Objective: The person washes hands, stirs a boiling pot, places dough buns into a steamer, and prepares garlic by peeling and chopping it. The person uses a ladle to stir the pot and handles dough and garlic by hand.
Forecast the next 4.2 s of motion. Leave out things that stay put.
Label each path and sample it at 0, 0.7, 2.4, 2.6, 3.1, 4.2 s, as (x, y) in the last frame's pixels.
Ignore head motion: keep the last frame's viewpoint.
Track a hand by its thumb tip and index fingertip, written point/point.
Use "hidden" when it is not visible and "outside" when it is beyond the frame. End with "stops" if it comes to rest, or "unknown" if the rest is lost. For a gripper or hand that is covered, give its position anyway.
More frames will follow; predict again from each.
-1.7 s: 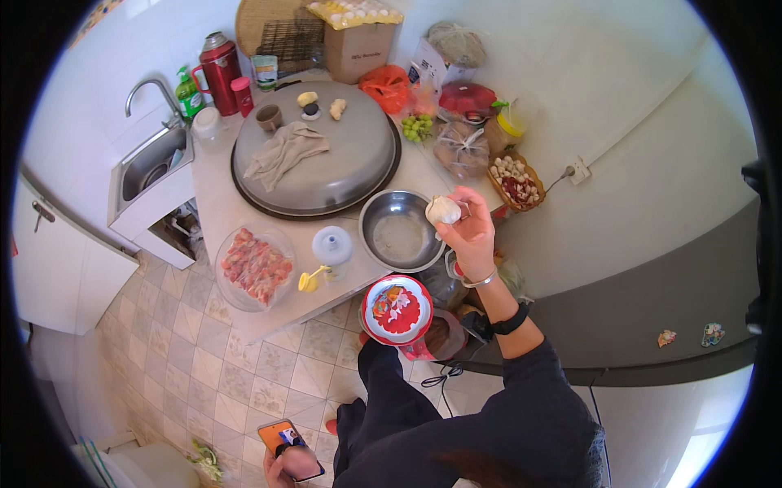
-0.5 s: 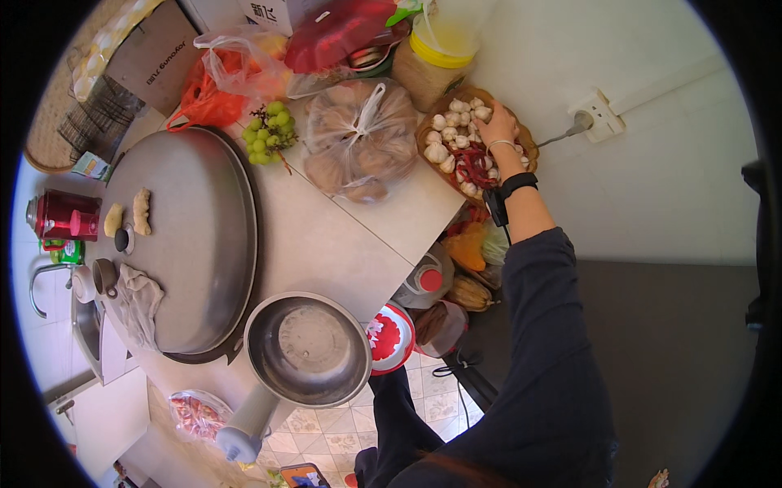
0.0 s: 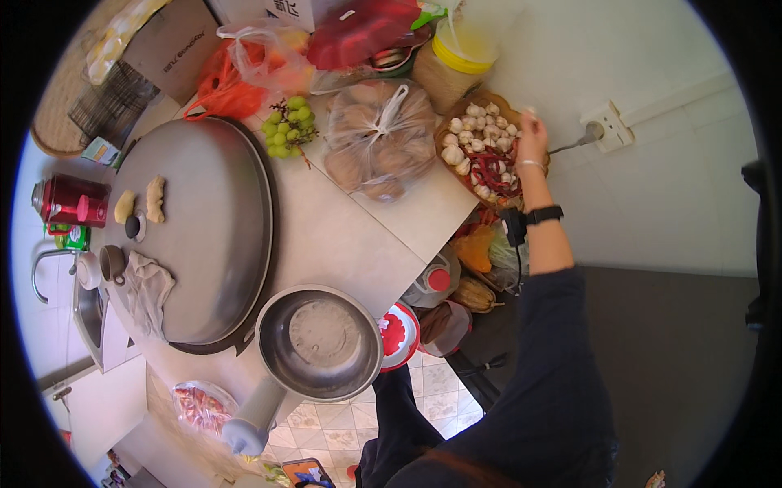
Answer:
smartphone: (308, 475) outside outside outside outside hidden
white garlic bulb: (529, 115) (467, 330) outside outside outside outside
left hand: (310, 453)/(318, 439) outside outside outside outside outside
right hand: (524, 116)/(525, 115) (494, 353)/(477, 295) outside outside outside outside

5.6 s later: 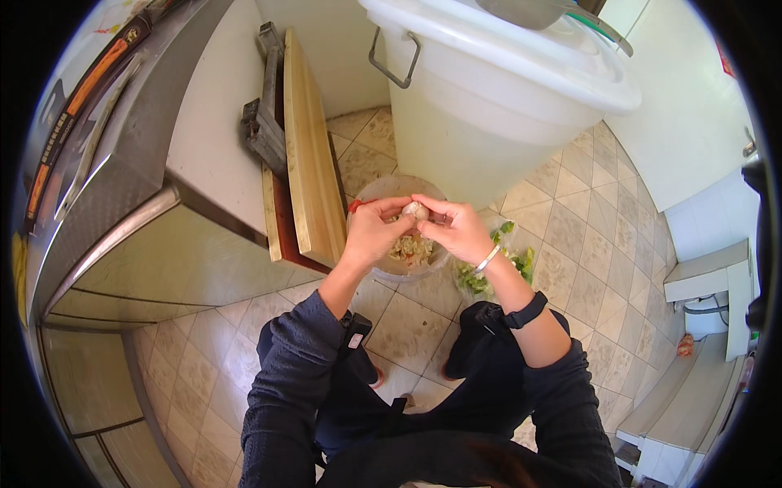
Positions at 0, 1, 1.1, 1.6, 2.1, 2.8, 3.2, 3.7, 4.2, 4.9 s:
smartphone: (98, 137) (98, 137) (98, 137) (98, 137) (98, 137) (98, 137) (98, 137) (98, 137) (98, 137) (127, 78)
white garlic bulb: (415, 212) (410, 214) (409, 218) (406, 217) (396, 196) (402, 195) (403, 201) (378, 199) (404, 218) (397, 230)
half garlic bulb: hidden hidden hidden hidden (443, 204) (436, 202) (553, 85) (528, 40) stops
left hand: (412, 215)/(413, 201) (412, 224)/(409, 203) (412, 226)/(411, 205) (407, 221)/(405, 203) (396, 198)/(399, 181) (397, 197)/(406, 186) (400, 207)/(407, 193) (379, 203)/(385, 191) (403, 216)/(412, 210) (393, 227)/(403, 226)
right hand: (421, 225)/(413, 199) (415, 217)/(413, 202) (415, 216)/(411, 207) (413, 210)/(405, 206) (448, 179)/(437, 192) (431, 184)/(423, 187) (534, 70)/(532, 65) (546, 26)/(546, 14) (146, 134)/(176, 2) (113, 154)/outside

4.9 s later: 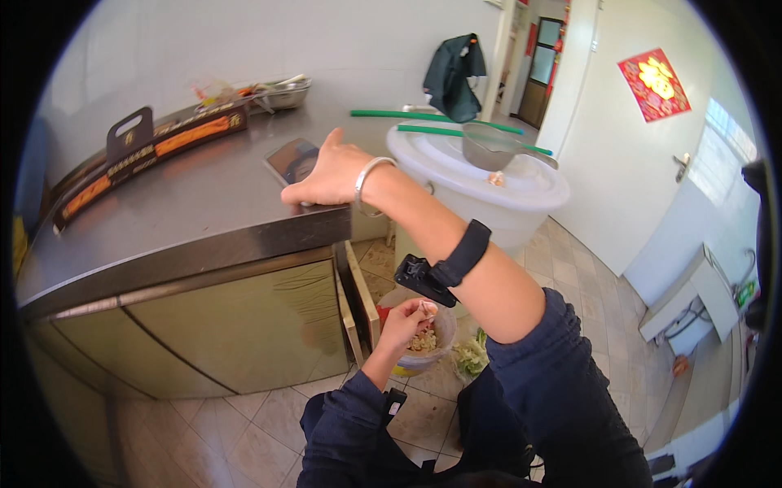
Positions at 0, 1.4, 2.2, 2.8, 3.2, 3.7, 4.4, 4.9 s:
smartphone: (297, 163) (298, 87) (294, 87) (351, 78) (531, 223) (519, 386) (508, 393) (509, 394)
white garlic bulb: (428, 309) (439, 310) (442, 311) (446, 312) (447, 307) (444, 319) (425, 320) (424, 321)
left hand: (425, 306)/(431, 306) (441, 308)/(448, 308) (441, 311)/(448, 309) (444, 315)/(450, 309) (444, 306)/(449, 300) (441, 320)/(446, 312) (424, 320)/(426, 315) (423, 322)/(424, 316)
right hand: (294, 207)/(346, 135) (293, 119)/(327, 92) (284, 115)/(298, 96) (344, 115)/(359, 93) (523, 269)/(545, 226) (510, 406)/(527, 389) (497, 411)/(519, 396) (494, 410)/(517, 405)

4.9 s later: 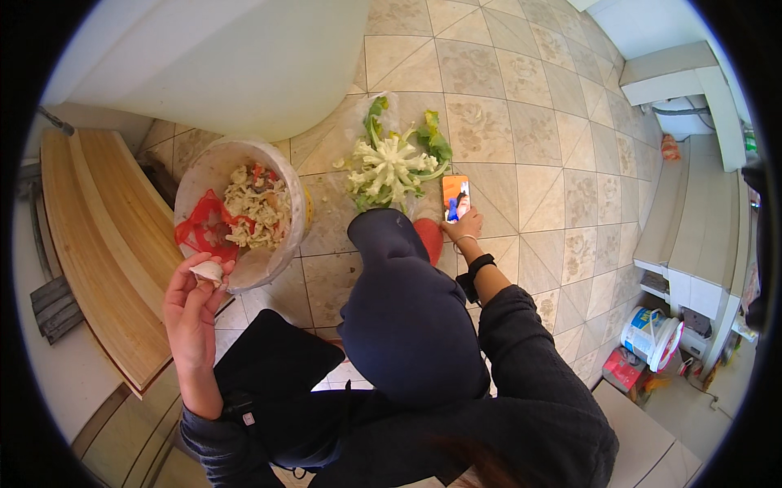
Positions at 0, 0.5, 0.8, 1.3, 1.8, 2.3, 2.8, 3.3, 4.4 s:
white garlic bulb: (208, 271) (201, 257) (216, 261) (187, 276) (184, 263) (169, 246) (162, 233) (178, 236) (172, 237)
left hand: (204, 279)/(205, 253) (195, 268)/(194, 245) (205, 264)/(206, 244) (182, 286)/(186, 265) (178, 267)/(180, 253) (175, 252)/(173, 239) (151, 249)/(159, 232) (171, 244)/(184, 232) (166, 241)/(184, 239)
right hand: (442, 225)/(472, 209) (464, 105)/(475, 80) unknown

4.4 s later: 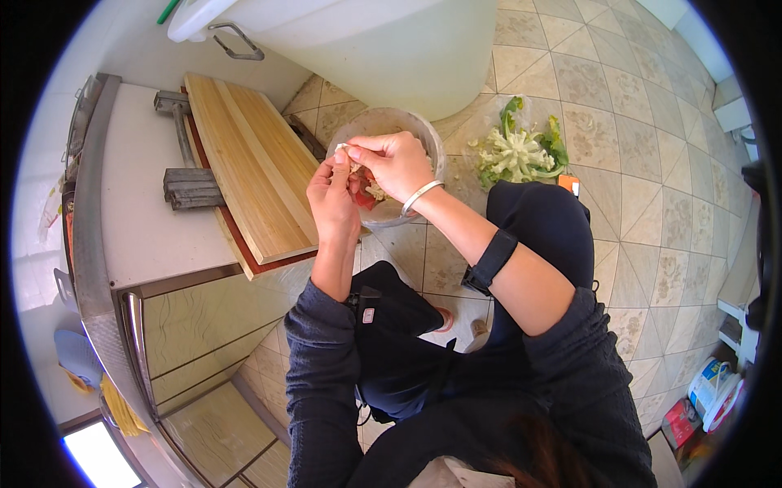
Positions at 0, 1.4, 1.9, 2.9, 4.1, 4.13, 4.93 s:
white garlic bulb: (342, 151) (329, 170) (318, 161) (312, 157) (329, 159) (329, 159) (320, 150)
left hand: (338, 151)/(350, 157) (341, 163)/(335, 157) (319, 160)/(320, 154) (314, 160)/(323, 155) (311, 155)/(327, 149) (313, 155)/(328, 148) (321, 160)/(308, 142)
right hand: (353, 152)/(349, 149) (343, 157)/(341, 153) (344, 148)/(333, 148) (331, 158)/(351, 170) (346, 126)/(345, 136) (344, 127)/(344, 138) (325, 149)/(332, 141)

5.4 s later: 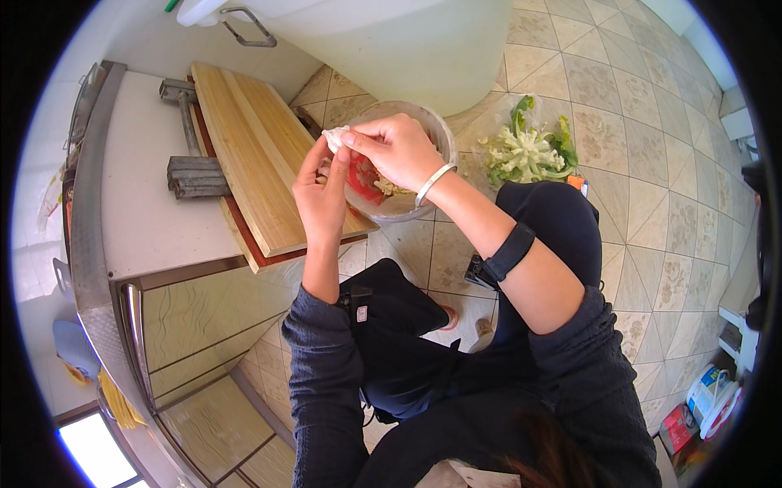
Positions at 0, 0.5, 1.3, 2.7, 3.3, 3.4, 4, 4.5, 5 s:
white garlic bulb: (336, 138) (313, 146) (320, 143) (336, 147) (342, 148) (342, 149) (341, 153) (349, 151) (355, 150)
left hand: (343, 149)/(333, 134) (307, 149)/(315, 140) (359, 156)/(319, 134) (327, 150)/(338, 136) (336, 153)/(342, 143) (338, 155)/(341, 142) (339, 157)/(344, 148) (352, 154)/(344, 141) (351, 151)/(343, 146)
right hand: (346, 136)/(346, 143) (365, 127)/(370, 118) (356, 141)/(364, 143) (364, 130)/(363, 127) (349, 155)/(344, 144) (351, 161)/(348, 154) (351, 164)/(355, 162) (367, 127)/(351, 134) (359, 133)/(348, 151)

